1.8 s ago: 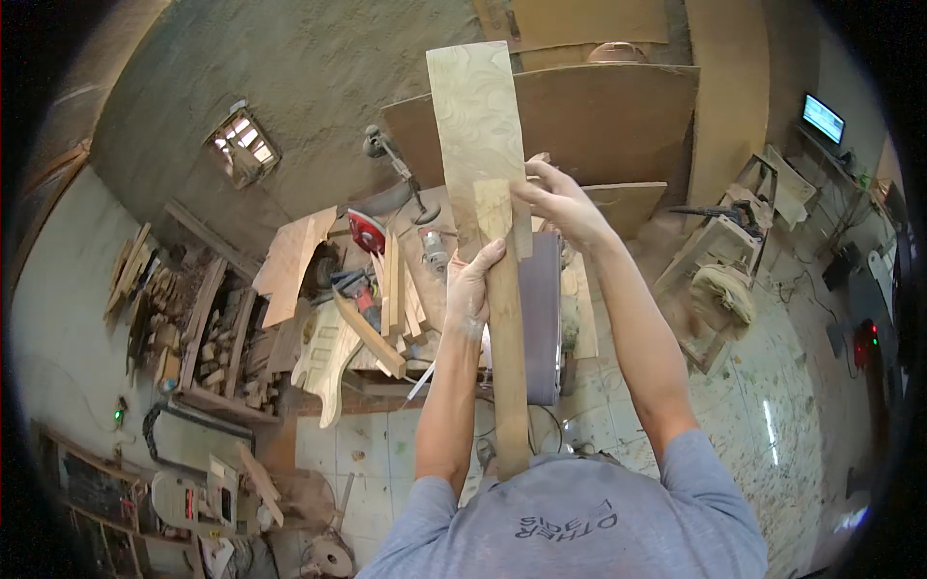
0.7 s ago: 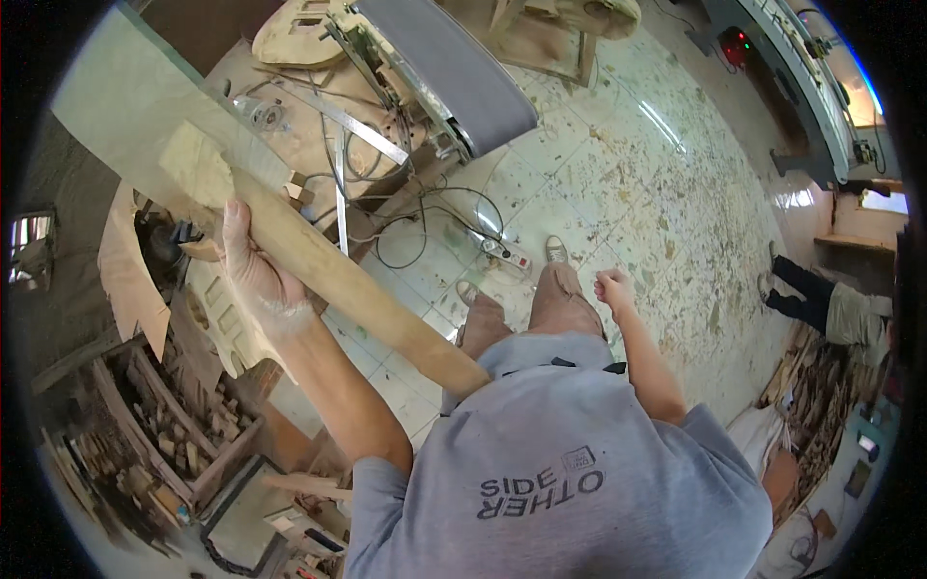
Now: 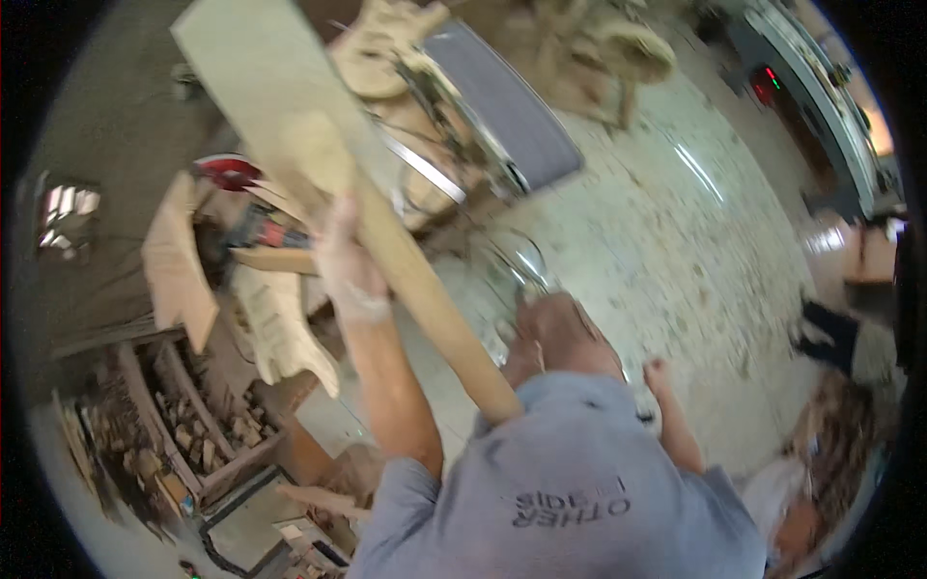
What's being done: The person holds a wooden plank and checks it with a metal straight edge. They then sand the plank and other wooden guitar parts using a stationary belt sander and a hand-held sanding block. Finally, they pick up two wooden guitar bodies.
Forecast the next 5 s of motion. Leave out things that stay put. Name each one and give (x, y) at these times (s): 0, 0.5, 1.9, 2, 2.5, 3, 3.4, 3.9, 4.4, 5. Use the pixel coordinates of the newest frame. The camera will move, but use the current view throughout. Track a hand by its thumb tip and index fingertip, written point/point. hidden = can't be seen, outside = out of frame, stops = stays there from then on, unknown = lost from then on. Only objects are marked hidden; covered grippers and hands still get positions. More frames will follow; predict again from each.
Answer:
wide greenish wooden plank: (278, 104) (259, 91) (397, 1) (446, 2) (277, 110) (305, 183) (334, 189) (360, 185) (452, 190) (533, 230)
wooden guitar neck: (406, 275) (398, 273) (542, 270) (556, 280) (445, 281) (405, 273) (424, 263) (467, 276) (595, 341) (654, 397)
left hand: (351, 200)/(344, 185) (344, 207)/(333, 187) (498, 267)/(466, 218) (501, 291)/(476, 224) (381, 259)/(363, 211) (294, 234)/(330, 199) (325, 229)/(361, 208) (356, 249)/(366, 213) (435, 267)/(463, 233) (517, 304)/(533, 265)
right hand: (641, 362)/(642, 368) (625, 344)/(627, 345) (555, 349)/(584, 278) (566, 350)/(597, 286) (497, 346)/(494, 285) (436, 362)/(449, 303) (438, 350)/(452, 293) (467, 368)/(486, 322) (526, 406)/(555, 385) (598, 449)/(624, 427)

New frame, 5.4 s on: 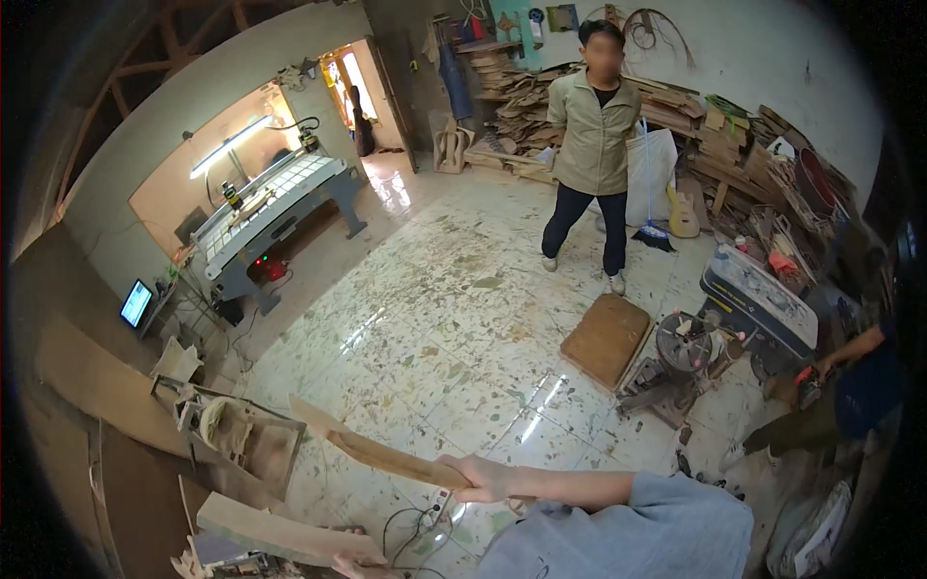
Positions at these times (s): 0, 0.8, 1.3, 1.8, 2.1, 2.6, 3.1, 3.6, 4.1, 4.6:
wide greenish wooden plank: (282, 534) outside outside (205, 551) (215, 548) outside outside outside outside outside
wooden guitar neck: (394, 460) (373, 499) (327, 542) (377, 500) (453, 491) (402, 578) (394, 576) outside outside outside
left hand: (330, 555)/(322, 536) outside/(315, 577) outside (269, 562)/(253, 555) (300, 556)/(285, 550) outside outside outside outside outside
right hand: (456, 498)/(436, 476) (439, 532)/(413, 509) (411, 563)/(366, 543) (439, 525)/(417, 502) (494, 516)/(480, 498) (447, 565)/(427, 561) (437, 575)/(416, 570) outside outside outside

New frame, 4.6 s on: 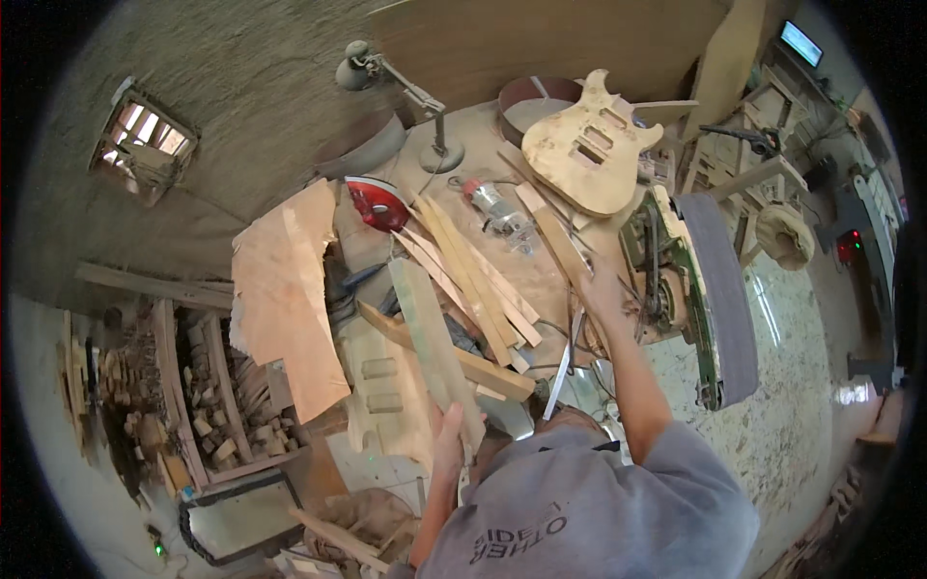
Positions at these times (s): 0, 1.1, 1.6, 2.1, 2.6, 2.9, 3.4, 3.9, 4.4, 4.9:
wide greenish wooden plank: (433, 347) (573, 288) (572, 293) stops
wooden guitar neck: (568, 258) (609, 331) stops
thin jagged veneer sheet: (287, 292) (288, 302) (275, 267) stops
plain pale guitar body: (384, 394) (384, 394) (384, 394) (384, 394) (403, 380) (393, 383) (387, 426) (391, 438) (394, 438) (384, 436)
burl-top guitar body: (591, 148) (591, 148) (591, 148) (591, 148) (591, 148) (591, 148) (599, 144) (594, 145) (575, 142) (527, 202)
left hand: (459, 403)/(455, 385) (318, 390)/(326, 377) (281, 346)/(282, 343) (292, 358)/(300, 367) (429, 429)/(447, 426) (418, 435)/(427, 430) (421, 484)/(422, 480) (436, 489)/(438, 491) (439, 493)/(442, 492) (438, 476)/(447, 472)
right hand: (581, 268)/(587, 258) (592, 287)/(598, 271) (613, 348)/(617, 340) (553, 389)/(555, 386) (514, 430)/(517, 434) (556, 386)/(554, 392) (600, 197)/(608, 201) (614, 185)/(608, 186) (597, 180)/(595, 177) (567, 255)/(574, 241)

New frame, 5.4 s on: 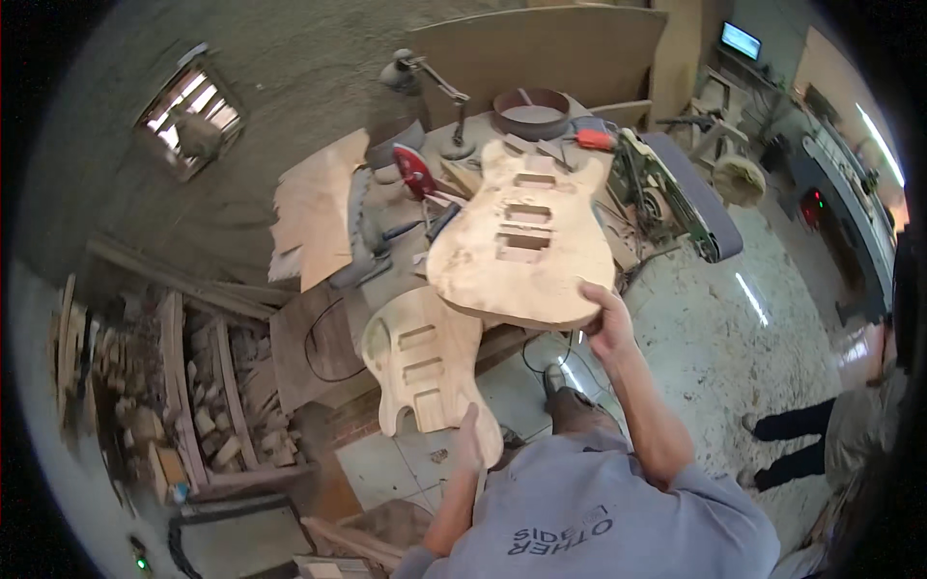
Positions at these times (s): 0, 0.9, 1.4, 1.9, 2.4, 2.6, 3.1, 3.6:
plain pale guitar body: (424, 362) (423, 350) (443, 343) (435, 337) (419, 333) (411, 337) (399, 340) (452, 392)
burl-top guitar body: (524, 239) (522, 339) (489, 383) (457, 351) (452, 346) (445, 340) (436, 317) (451, 321)
left hand: (473, 408)/(480, 407) (503, 385)/(521, 375) (502, 387)/(523, 383) (491, 390)/(513, 388) (463, 408)/(486, 405) (432, 420)/(455, 414) (425, 408)/(442, 416) (428, 408)/(448, 422)
right hand: (585, 285)/(581, 270) (580, 394)/(585, 370) (546, 460)/(560, 439) (486, 421)/(505, 410) (467, 411)/(466, 406) (468, 408)/(465, 401) (421, 370)/(421, 374) (549, 305)/(539, 275)

